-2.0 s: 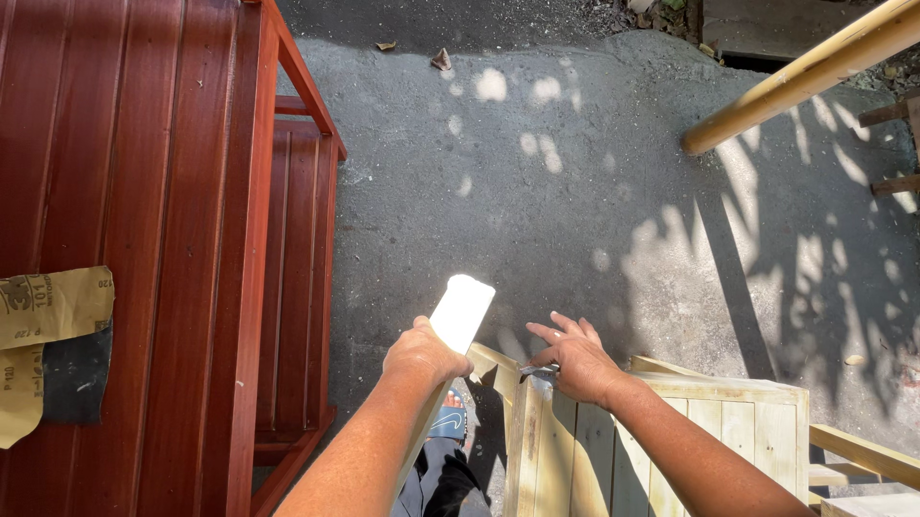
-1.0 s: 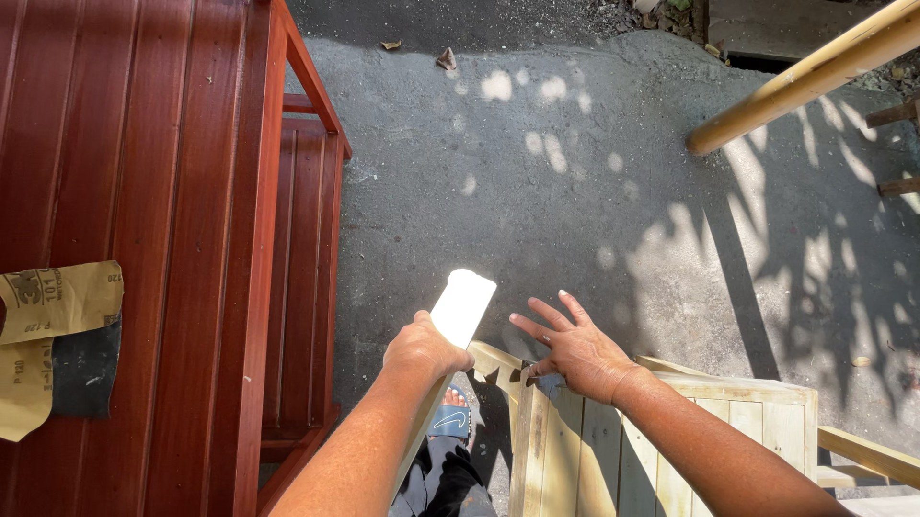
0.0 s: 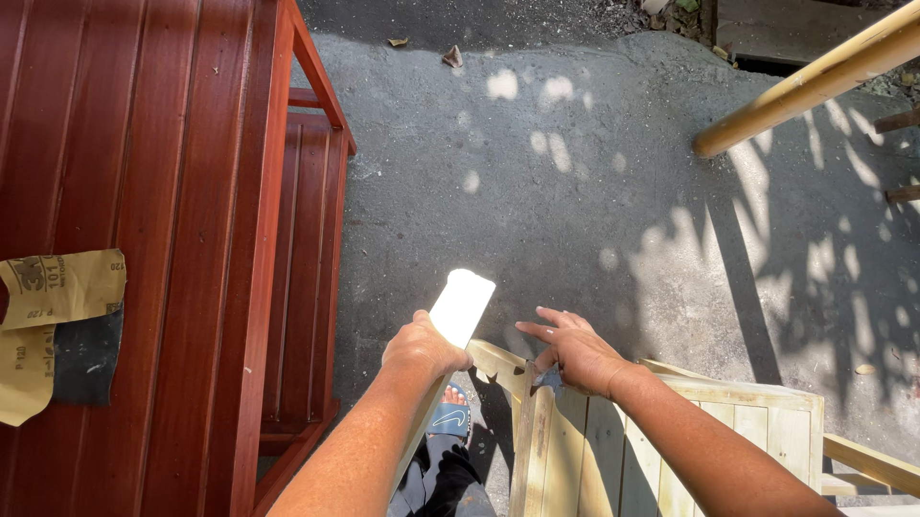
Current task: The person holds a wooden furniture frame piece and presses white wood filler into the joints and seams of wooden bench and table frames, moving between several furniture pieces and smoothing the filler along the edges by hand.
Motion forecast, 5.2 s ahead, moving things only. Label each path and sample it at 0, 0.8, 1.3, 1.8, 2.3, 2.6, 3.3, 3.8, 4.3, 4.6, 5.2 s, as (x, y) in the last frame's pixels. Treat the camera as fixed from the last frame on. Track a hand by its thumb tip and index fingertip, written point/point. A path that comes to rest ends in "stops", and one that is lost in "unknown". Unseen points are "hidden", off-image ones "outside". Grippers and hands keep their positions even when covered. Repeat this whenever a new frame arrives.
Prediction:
pale wooden plank with white filler on its tip: (444, 348) (451, 342) (454, 338) (462, 336) (459, 337) (458, 338) (453, 333) (441, 335) (452, 327) (462, 320) (486, 326)
left hand: (466, 368)/(426, 331) (470, 362)/(429, 322) (475, 359)/(433, 318) (481, 359)/(442, 317) (477, 358)/(439, 315) (475, 360)/(437, 317) (469, 357)/(433, 312) (458, 356)/(422, 316) (469, 347)/(434, 307) (479, 339)/(445, 295) (500, 348)/(469, 296)
right hand: (570, 379)/(519, 352) (579, 369)/(543, 366) (587, 374)/(537, 369) (598, 383)/(564, 366) (574, 383)/(540, 363) (572, 374)/(541, 370) (577, 377)/(539, 376) (568, 354)/(526, 362) (576, 372)/(532, 364) (589, 381)/(552, 361) (611, 421)/(579, 367)

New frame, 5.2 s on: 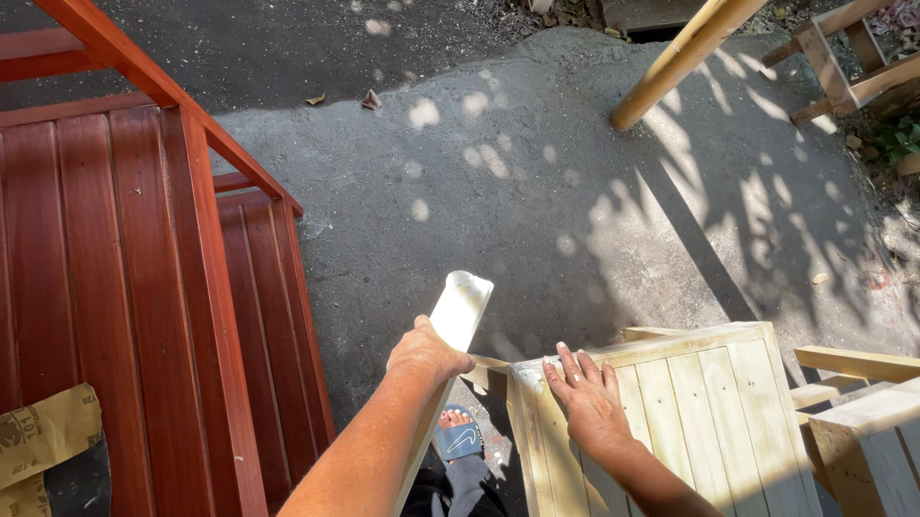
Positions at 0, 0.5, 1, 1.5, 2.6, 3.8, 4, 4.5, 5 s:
pale wooden plank with white filler on its tip: (447, 352) (461, 359) (462, 362) (470, 361) (640, 294) (674, 208) (663, 194) (702, 197) (730, 190)
left hand: (463, 369)/(426, 328) (483, 378)/(443, 335) (483, 382)/(444, 338) (493, 383)/(454, 337) (658, 330)/(624, 279) (673, 222)/(669, 195) (662, 205)/(659, 180) (700, 207)/(702, 185) (728, 202)/(729, 178)
right hand: (585, 403)/(545, 362) (569, 420)/(518, 384) (590, 430)/(545, 380) (577, 436)/(546, 373) (725, 329)/(700, 277) (758, 336)/(788, 323) (749, 336)/(781, 324) (738, 317)/(764, 307) (739, 309)/(781, 310)

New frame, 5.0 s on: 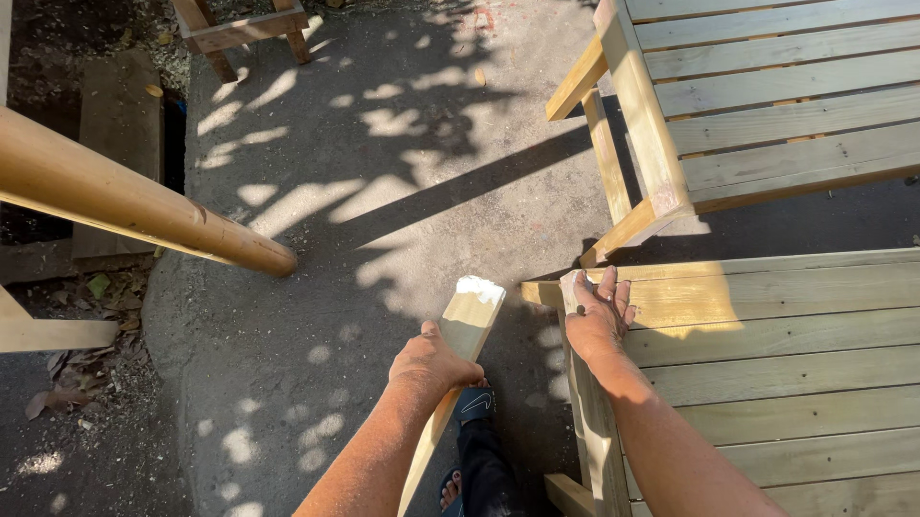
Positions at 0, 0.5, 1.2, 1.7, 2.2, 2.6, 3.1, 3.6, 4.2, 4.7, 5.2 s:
pale wooden plank with white filler on its tip: (453, 356) (453, 331) (476, 275) (495, 221) (500, 192) (511, 205) (517, 198) (563, 168) (660, 124) (734, 117) (736, 167)
left hand: (476, 384)/(431, 336) (470, 353)/(429, 311) (494, 294)/(454, 262) (511, 239)/(476, 207) (505, 213)/(493, 179) (512, 229)/(506, 190) (517, 222)/(514, 186) (554, 192)/(559, 158) (659, 152)/(685, 123) (723, 144)/(757, 124) (714, 178)/(756, 177)
right hand: (572, 316)/(576, 270) (556, 312)/(575, 262) (550, 313)/(577, 265) (557, 308)/(580, 257) (560, 288)/(600, 258) (567, 282)/(616, 260) (551, 283)/(601, 245) (618, 226)/(663, 190) (738, 200)/(745, 177) (790, 209)/(809, 192) (725, 274)/(753, 268)

